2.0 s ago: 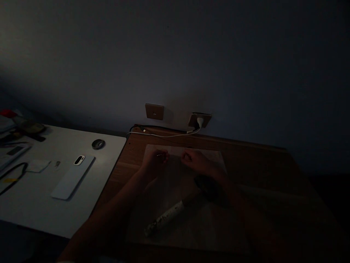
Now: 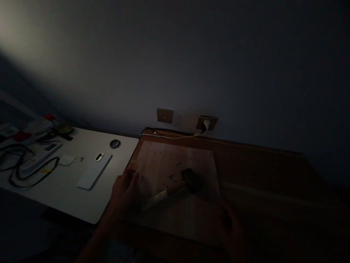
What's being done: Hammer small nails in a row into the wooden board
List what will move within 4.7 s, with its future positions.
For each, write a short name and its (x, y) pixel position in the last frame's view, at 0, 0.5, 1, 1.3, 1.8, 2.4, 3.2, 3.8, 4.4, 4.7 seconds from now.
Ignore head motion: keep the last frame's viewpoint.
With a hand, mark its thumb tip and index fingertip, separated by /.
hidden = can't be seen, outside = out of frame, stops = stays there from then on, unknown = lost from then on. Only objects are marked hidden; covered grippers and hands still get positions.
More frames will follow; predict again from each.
rubber mallet with dark head and white-wrapped handle: (172, 191) (172, 191) (172, 191) (172, 191) (219, 214) (258, 214) (248, 204) (242, 198) (250, 203) (248, 205)
light wooden board: (172, 188) (153, 183) (192, 195) (198, 196) stops
small metal nail: hidden hidden hidden hidden hidden (222, 166) (230, 167) stops
left hand: (136, 174)/(136, 174) (118, 166)/(116, 168) (148, 183)/(150, 180) (155, 182)/(159, 176) (186, 192)/(188, 192) (210, 170)/(215, 168) (221, 169)/(224, 168) (220, 170)/(226, 159) (211, 194)/(210, 197) (213, 174)/(218, 175)
right hand: (219, 211)/(218, 202) (192, 206)/(190, 196) (246, 211)/(244, 209) (226, 219)/(223, 209) (214, 210)/(211, 212) (252, 201)/(239, 202) unknown

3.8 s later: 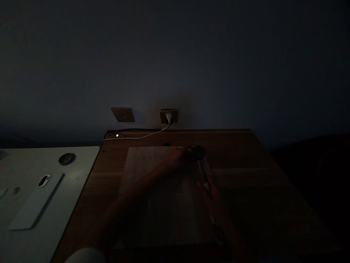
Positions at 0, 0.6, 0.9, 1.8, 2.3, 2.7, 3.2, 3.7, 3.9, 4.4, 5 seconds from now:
rubber mallet with dark head and white-wrapped handle: (206, 183) (211, 186) (211, 187) (210, 188) (206, 183) (201, 181) (197, 182) (199, 183) (201, 190) (201, 197) (198, 187)
small metal nail: hidden hidden (184, 162) (182, 155) (185, 154) (183, 152) (182, 153) hidden hidden hidden hidden
left hand: (189, 160)/(192, 149) (180, 187)/(180, 189) (181, 166)/(186, 167) (179, 158)/(182, 159) (180, 157)/(185, 155) (180, 158)/(185, 152) (179, 159)/(185, 148) (165, 179)/(171, 178) (166, 184)/(169, 184) (174, 157)/(178, 156) (174, 158)/(178, 157)
right hand: (199, 180)/(199, 176) (203, 183)/(203, 183) (203, 185)/(202, 185) (203, 186)/(202, 185) (199, 182)/(198, 180) (193, 179)/(192, 176) (191, 180)/(192, 176) (192, 183)/(193, 178) (195, 191)/(197, 184) (196, 200)/(198, 190) (193, 187)/(195, 181)

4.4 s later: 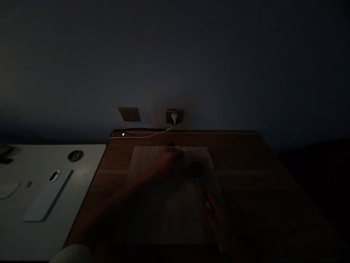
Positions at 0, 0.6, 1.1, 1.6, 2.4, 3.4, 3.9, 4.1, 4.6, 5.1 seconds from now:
rubber mallet with dark head and white-wrapped handle: (205, 198) (203, 188) (196, 181) (199, 191) (199, 192) (188, 181) (200, 193) (201, 192) (199, 189) (193, 185)
small metal nail: (183, 156) (182, 156) (177, 153) (176, 158) stops
left hand: (178, 158)/(182, 156) (179, 158)/(182, 157) (177, 159)/(181, 149) unknown
right hand: (201, 201)/(202, 192) (197, 188)/(199, 182) (189, 179)/(190, 175) (194, 192)/(196, 185) (194, 193)/(195, 186) (182, 182)/(183, 174) (197, 194)/(197, 186) (197, 193)/(197, 185) (193, 191)/(195, 185) (186, 185)/(188, 179)

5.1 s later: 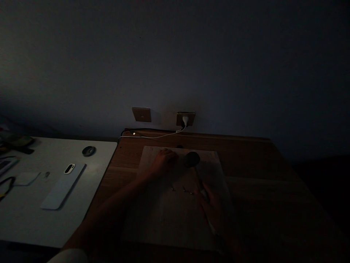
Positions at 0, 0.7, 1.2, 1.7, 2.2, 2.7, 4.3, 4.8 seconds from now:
rubber mallet with dark head and white-wrapped handle: (201, 188) (191, 182) (208, 188) (211, 191) (201, 190) (194, 185) hidden hidden
small metal nail: (185, 190) hidden hidden (176, 166) (169, 157) stops
small metal nail: (173, 188) (173, 188) (173, 188) (173, 188) (173, 188) (173, 188) hidden (164, 156)
left hand: (174, 160)/(177, 159) (171, 159)/(176, 150) (182, 186)/(187, 184) (175, 169)/(178, 168) (166, 159)/(171, 158) (168, 160)/(171, 159) (174, 197)/(174, 197) (161, 157)/(164, 157)
right hand: (195, 188)/(196, 182) (184, 181)/(184, 175) (201, 188)/(203, 182) (204, 191)/(205, 186) (194, 191)/(196, 184) (187, 184)/(187, 180) unknown

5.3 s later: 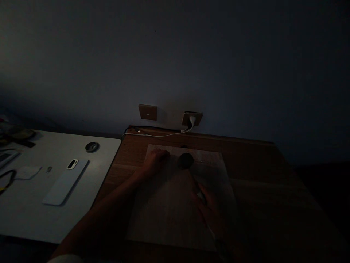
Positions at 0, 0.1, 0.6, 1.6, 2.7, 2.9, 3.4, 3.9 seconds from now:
rubber mallet with dark head and white-wrapped handle: (198, 191) (197, 189) (188, 180) (216, 186) (197, 189) (188, 184) (176, 179) (202, 201)
left hand: (166, 158)/(169, 158) (166, 158)/(169, 158) (165, 158)/(170, 151) (196, 206)/(200, 210) (160, 157)/(163, 156) (160, 157)/(163, 155) (160, 158)/(161, 148) (160, 159)/(163, 150)
right hand: (191, 191)/(192, 184) (190, 190)/(191, 183) (180, 178)/(179, 172) (208, 186)/(207, 184) (190, 188)/(189, 183) (180, 183)/(178, 179) (170, 178)/(168, 172) (202, 195)/(196, 198)

